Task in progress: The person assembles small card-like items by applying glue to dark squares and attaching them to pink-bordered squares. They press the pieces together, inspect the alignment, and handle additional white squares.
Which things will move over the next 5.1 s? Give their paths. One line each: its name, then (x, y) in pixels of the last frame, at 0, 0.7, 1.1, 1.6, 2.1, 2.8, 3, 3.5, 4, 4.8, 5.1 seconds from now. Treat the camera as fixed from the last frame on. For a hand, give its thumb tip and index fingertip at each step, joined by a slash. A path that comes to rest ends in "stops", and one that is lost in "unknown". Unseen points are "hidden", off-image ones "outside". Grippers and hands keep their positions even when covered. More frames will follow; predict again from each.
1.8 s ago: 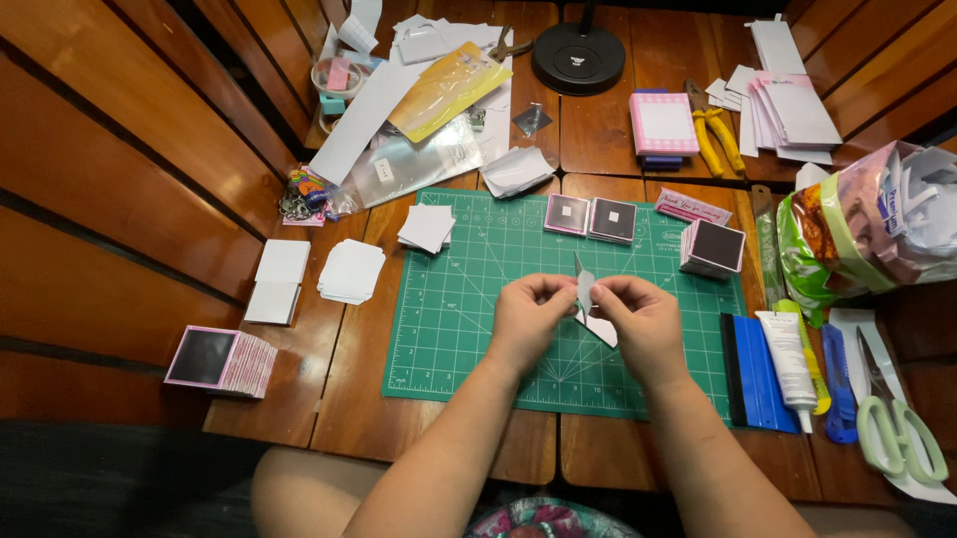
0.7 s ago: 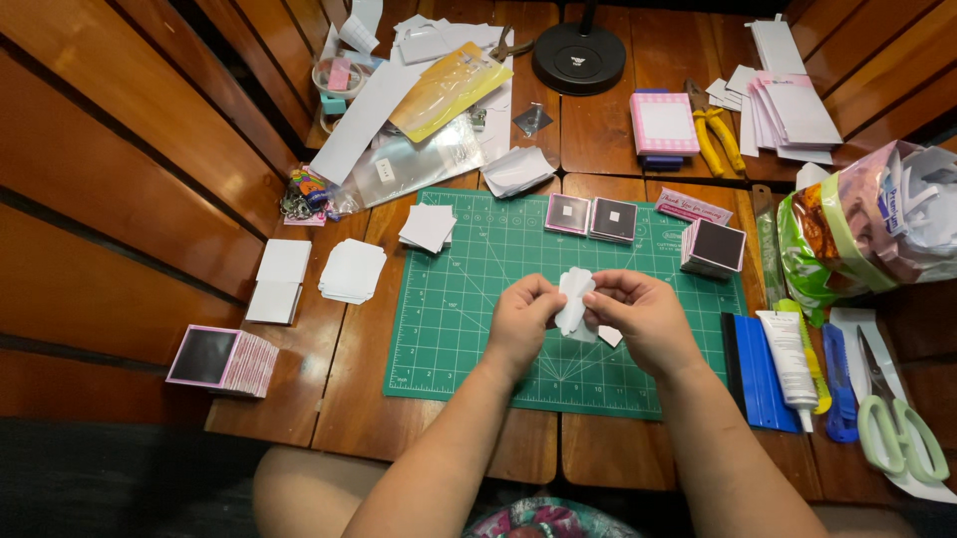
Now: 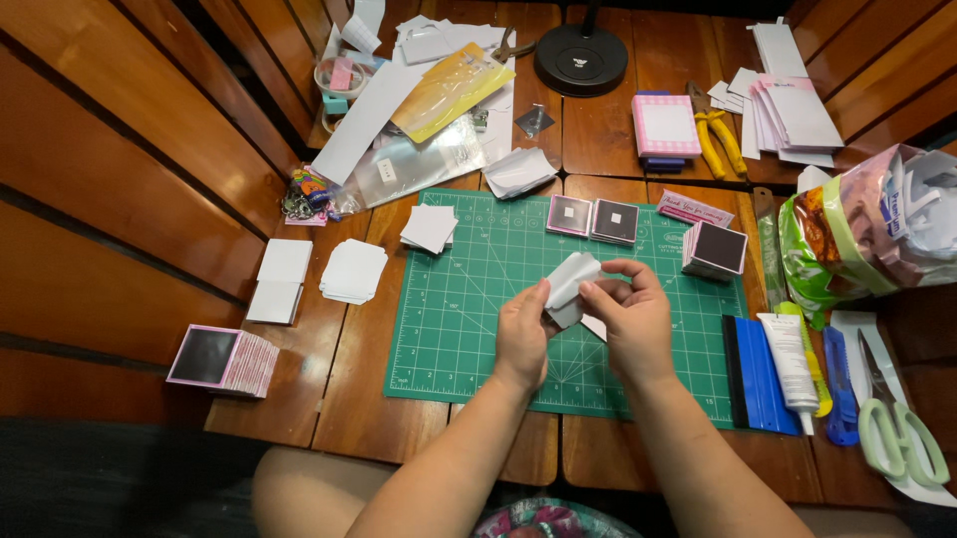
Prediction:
white sticker sheet with notched corners: (570, 288) (564, 290) (571, 300) (577, 299) (579, 300) (581, 296) (582, 298) (587, 303) (586, 302) (542, 275) (564, 269)
left hand: (542, 282)/(566, 291) (571, 278)/(570, 291) (578, 289)/(573, 288) (577, 292)/(570, 292) (581, 293)/(569, 296) (578, 283)/(573, 288) (574, 280)/(575, 289) (581, 290)/(579, 292) (578, 289)/(573, 287) (535, 275)/(535, 267) (548, 267)/(555, 256)
right hand: (582, 282)/(602, 265) (575, 287)/(606, 265) (588, 285)/(602, 264) (588, 291)/(592, 280) (593, 288)/(593, 295) (600, 285)/(595, 297) (609, 281)/(600, 300) (580, 301)/(591, 303) (601, 287)/(591, 303) (613, 319)/(628, 289) (608, 344)/(614, 305)

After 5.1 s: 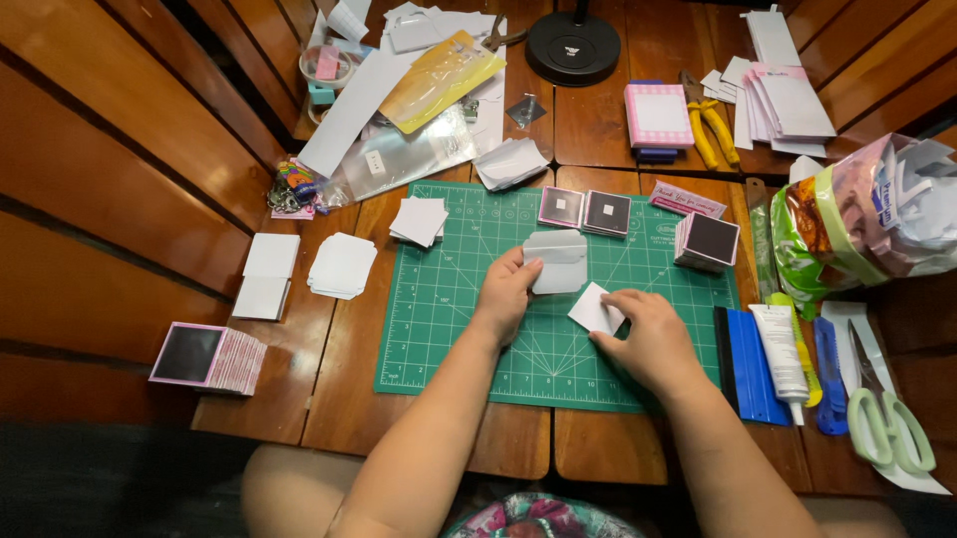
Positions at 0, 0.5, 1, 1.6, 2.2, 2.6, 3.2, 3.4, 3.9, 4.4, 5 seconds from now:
white square card: (597, 311) (585, 270) (535, 259) (524, 265) (516, 267) (513, 266) (517, 267) (518, 268) (519, 269) (526, 266) (543, 263)
left hand: (540, 260)/(547, 248) (544, 270)/(559, 257) (544, 271)/(561, 259) (545, 271)/(560, 257) (545, 270)/(560, 257) (543, 269)/(558, 257) (545, 271)/(559, 258) (544, 270)/(558, 258) (544, 271)/(558, 257) (559, 274)/(562, 257) (558, 271)/(560, 256)
right hand: (601, 337)/(606, 297) (598, 304)/(608, 265) (570, 297)/(569, 261) (569, 298)/(566, 260) (569, 297)/(563, 261) (568, 297)/(561, 261) (569, 299)/(562, 262) (570, 299)/(564, 262) (570, 298)/(563, 262) (567, 295)/(562, 263) (590, 265)/(595, 245)

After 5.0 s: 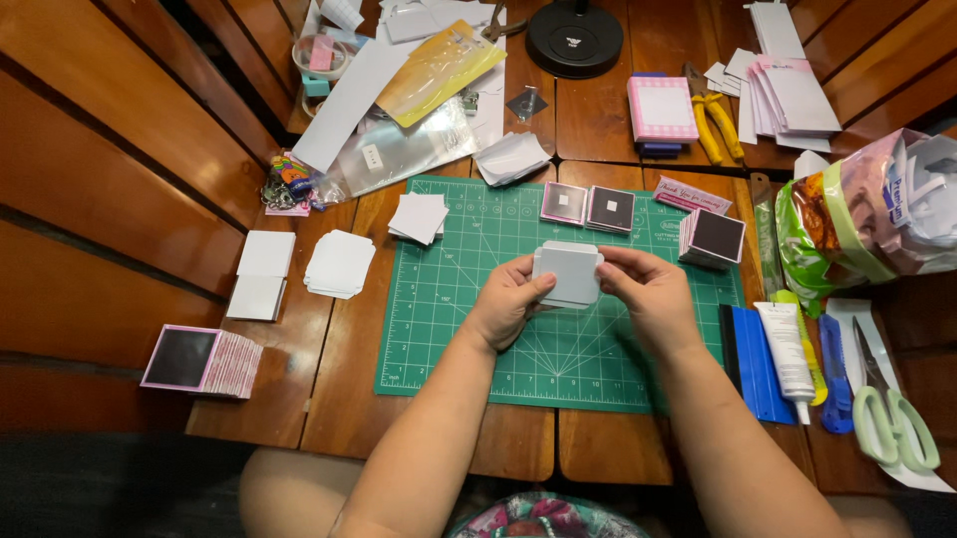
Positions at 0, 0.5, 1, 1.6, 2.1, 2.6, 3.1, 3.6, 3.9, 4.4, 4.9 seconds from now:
white sticker sheet with notched corners: (567, 275) (567, 274) (566, 274) (575, 282) (582, 284) (588, 281) stops
white square card: (567, 276) (567, 276) (566, 277) (575, 282) (582, 284) (588, 282) stops
left hand: (563, 272)/(565, 256) (561, 276)/(563, 256) (561, 278)/(563, 259) (570, 276)/(573, 267) (571, 279)/(578, 266) stops
right hand: (597, 266)/(601, 245) (589, 262)/(596, 246) (592, 266)/(605, 238) (602, 263)/(616, 242) (610, 267)/(631, 238) (619, 268)/(643, 236) stops

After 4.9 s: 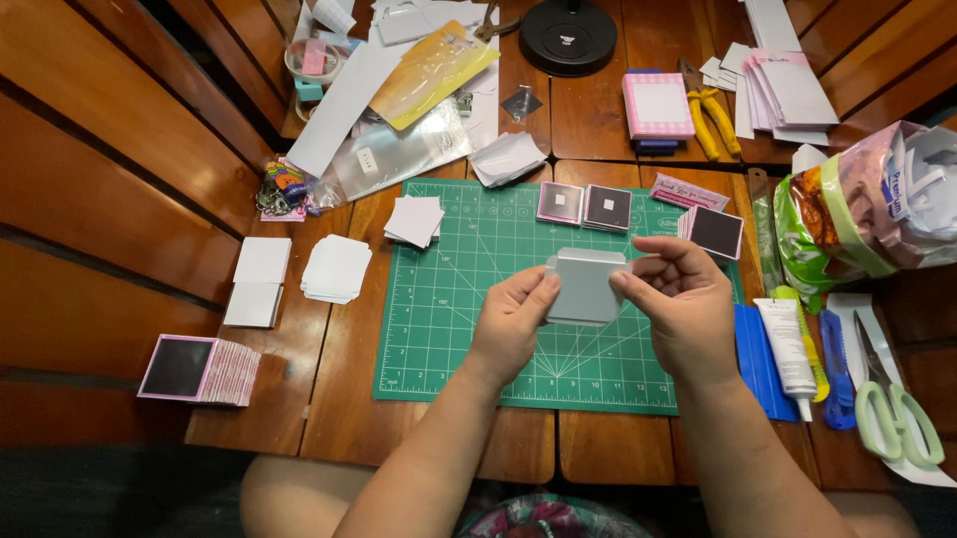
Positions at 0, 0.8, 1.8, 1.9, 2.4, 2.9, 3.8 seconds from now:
white sticker sheet with notched corners: (585, 287) (587, 293) (596, 299) (595, 301) (602, 303) (594, 309) (595, 313)
white square card: (585, 290) (587, 293) (596, 303) (595, 305) (602, 308) (596, 315) (596, 319)
left hand: (556, 277)/(575, 268) (558, 276)/(575, 274) (589, 294)/(582, 284) (592, 296)/(585, 285) (595, 292)/(590, 287) (603, 299)/(588, 296) (586, 291)/(588, 289)
right hand: (612, 276)/(638, 240) (615, 274)/(634, 239) (599, 293)/(608, 268) (594, 296)/(601, 282) (603, 295)/(622, 297) (605, 300)/(621, 305) (614, 294)/(625, 304)

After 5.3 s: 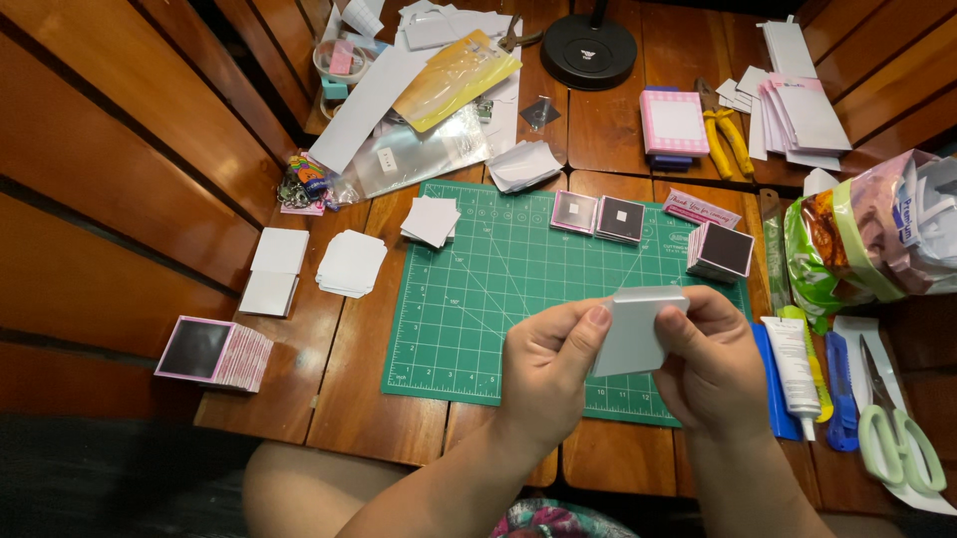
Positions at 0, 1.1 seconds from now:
left hand: (600, 313)/(632, 306) (620, 308)/(620, 297)
right hand: (672, 311)/(665, 307) (649, 313)/(654, 305)

